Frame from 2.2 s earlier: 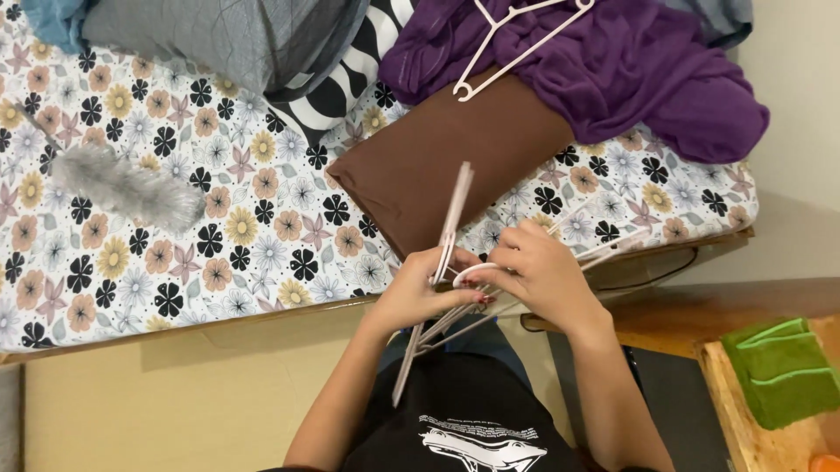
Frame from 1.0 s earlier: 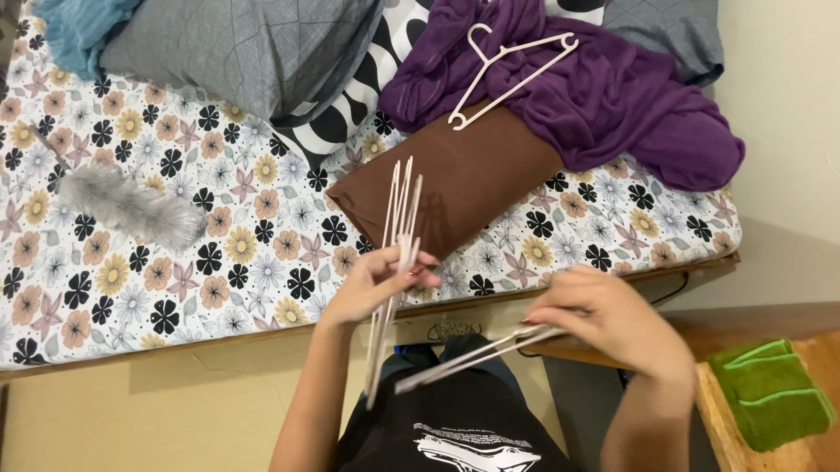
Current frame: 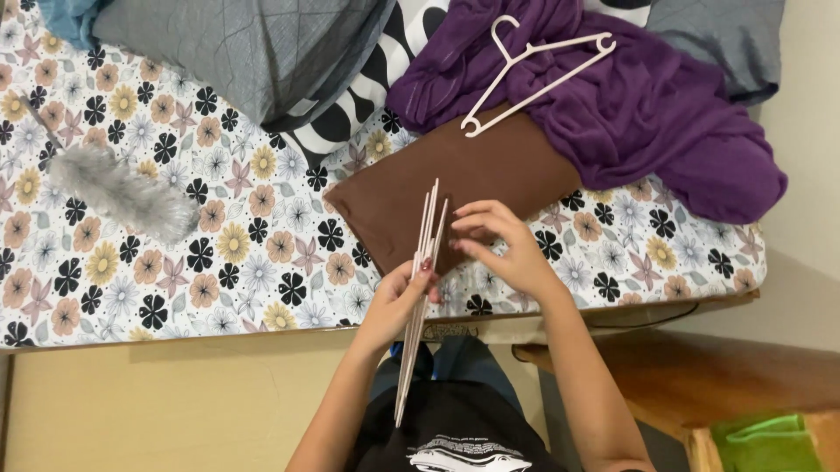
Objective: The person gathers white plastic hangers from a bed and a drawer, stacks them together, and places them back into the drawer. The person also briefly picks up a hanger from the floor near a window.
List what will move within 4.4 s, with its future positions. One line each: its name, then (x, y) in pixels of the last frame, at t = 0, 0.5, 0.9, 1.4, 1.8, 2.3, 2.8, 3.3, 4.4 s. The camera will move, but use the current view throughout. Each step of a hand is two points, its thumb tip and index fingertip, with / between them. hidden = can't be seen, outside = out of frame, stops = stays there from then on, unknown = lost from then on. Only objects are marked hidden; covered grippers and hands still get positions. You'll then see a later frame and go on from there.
bunch of white plastic hangers: (420, 288) (422, 232) (443, 246) (412, 214) (461, 205) (453, 178) (445, 123) (432, 122) (443, 15)
white plastic hanger: (450, 311) (462, 258) (471, 220) (550, 168) (450, 191) hidden hidden hidden hidden
white plastic hanger: (532, 71) (532, 71) (532, 71) (532, 71) (532, 71) (532, 71) (532, 71) (521, 101) outside
left hand: (426, 273)/(438, 282) (420, 222)/(433, 235) (440, 236)/(456, 249) (444, 225)/(448, 209) (479, 222)/(475, 192) (476, 181)/(472, 153) (460, 128)/(462, 110) (429, 115)/(441, 112) outside
right hand: (459, 252)/(452, 232) (469, 157)/(464, 142) (472, 232)/(470, 217) (590, 158)/(594, 154) (490, 206)/(486, 197) (534, 121)/(526, 119) (462, 155)/(485, 124) (481, 181)/(493, 182) (517, 110)/(500, 84)

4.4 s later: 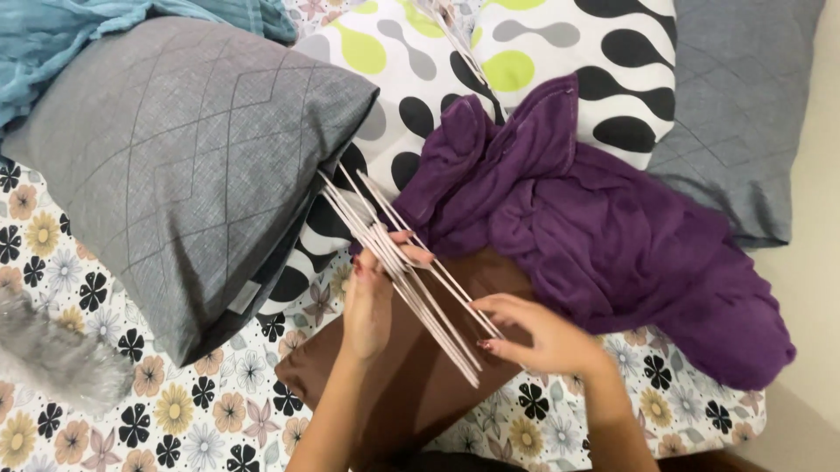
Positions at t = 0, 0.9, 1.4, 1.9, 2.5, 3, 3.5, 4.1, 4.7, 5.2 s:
bunch of white plastic hangers: (396, 273) (398, 249) (418, 332) outside outside outside outside outside outside outside
white plastic hanger: (466, 55) (466, 59) (546, 203) outside hidden hidden hidden hidden hidden hidden
left hand: (359, 264)/(405, 234) (451, 283)/(452, 260) (425, 320)/(430, 301) outside outside outside outside outside outside outside
right hand: (491, 343)/(472, 298) (473, 123)/(482, 115) (539, 294)/(522, 288) outside outside outside outside outside outside outside

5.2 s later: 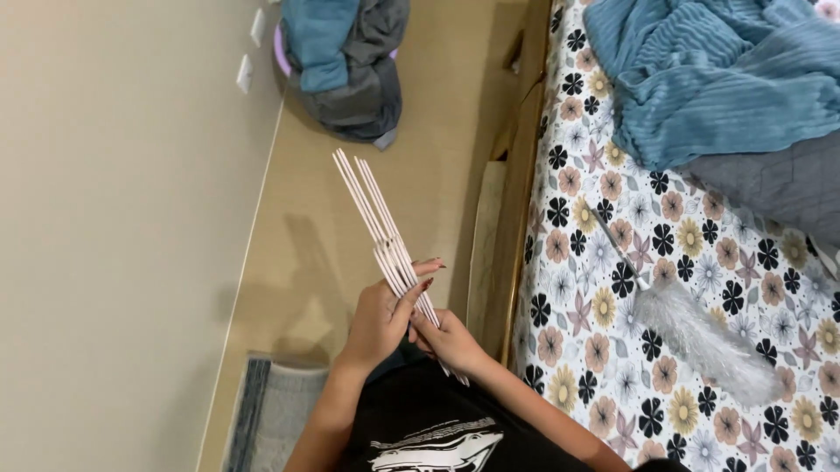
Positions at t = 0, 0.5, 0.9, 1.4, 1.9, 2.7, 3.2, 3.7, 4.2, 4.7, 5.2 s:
bunch of white plastic hangers: (396, 262) (384, 49) outside outside outside outside outside outside (750, 21) (718, 60) (714, 64)
left hand: (416, 286)/(435, 267) (378, 36)/(397, 41) outside outside outside outside outside outside (688, 28)/(683, 32) (675, 52)/(679, 45) (695, 36)/(686, 43)
right hand: (415, 313)/(417, 339) (388, 131)/(383, 154) (392, 25)/(381, 42) outside outside outside outside outside (744, 14)/(736, 13) (710, 52)/(702, 50) (706, 56)/(698, 55)

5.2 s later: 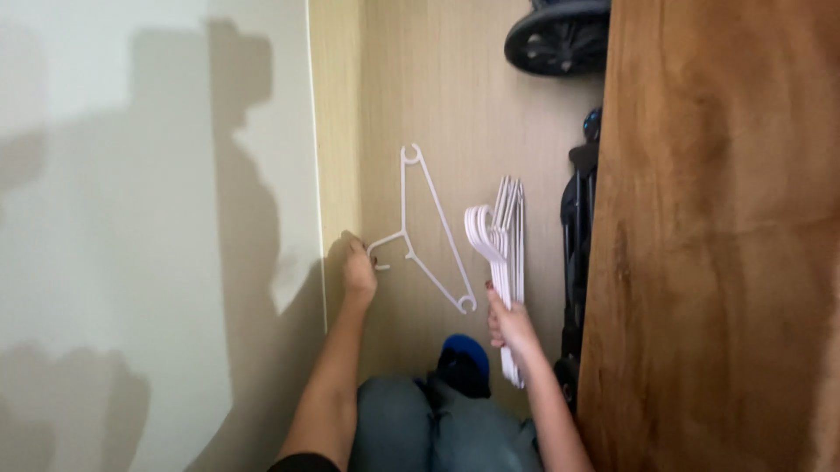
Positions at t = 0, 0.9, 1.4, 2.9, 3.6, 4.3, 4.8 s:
bunch of white plastic hangers: (503, 265) (545, 332) hidden hidden hidden hidden hidden
white plastic hanger: (423, 232) (415, 292) hidden hidden hidden hidden hidden
left hand: (352, 239)/(367, 248) (372, 297)/(388, 312) unknown
right hand: (490, 290)/(497, 316) (519, 431)/(525, 463) unknown

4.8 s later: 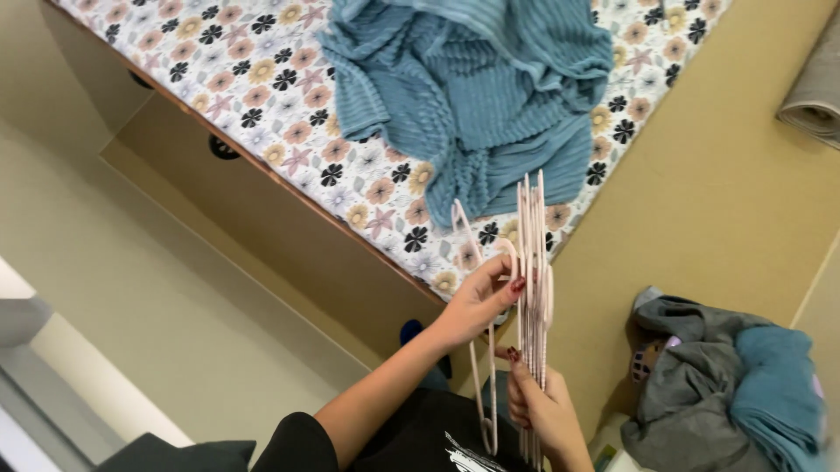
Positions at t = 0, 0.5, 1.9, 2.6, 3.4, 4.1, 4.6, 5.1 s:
bunch of white plastic hangers: (532, 308) (753, 380) outside outside outside outside outside outside
white plastic hanger: (478, 321) (665, 376) hidden hidden hidden hidden hidden hidden
left hand: (518, 287)/(530, 272) (761, 392)/(755, 378) outside outside outside outside outside outside
right hand: (519, 365)/(499, 353) (672, 425)/(642, 433) (776, 173)/(753, 183) outside outside outside outside outside

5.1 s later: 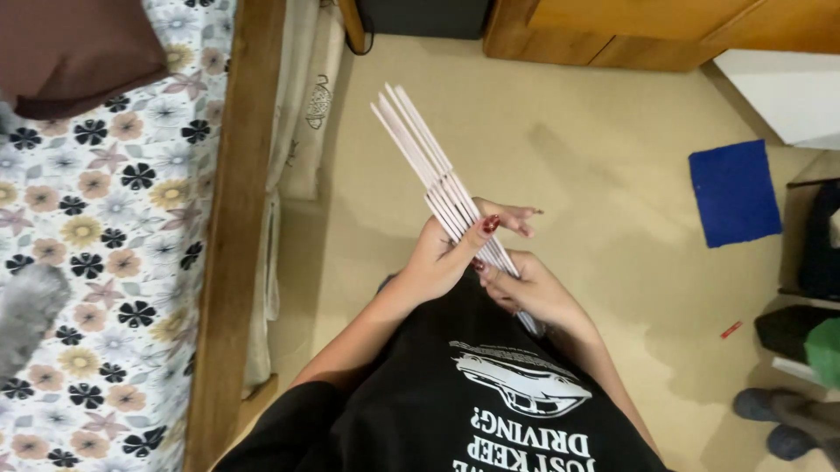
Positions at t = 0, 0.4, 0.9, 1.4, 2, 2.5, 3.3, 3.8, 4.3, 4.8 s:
bunch of white plastic hangers: (453, 203) outside outside outside outside outside outside outside hidden hidden
wooden drawer with white interior: (630, 13) (630, 13) (630, 13) outside outside outside outside outside outside outside
left hand: (488, 219)/(508, 223) (613, 5)/outside outside outside outside outside outside outside outside outside
right hand: (485, 269)/(489, 285) (609, 88)/(612, 114) outside outside outside outside outside outside outside outside

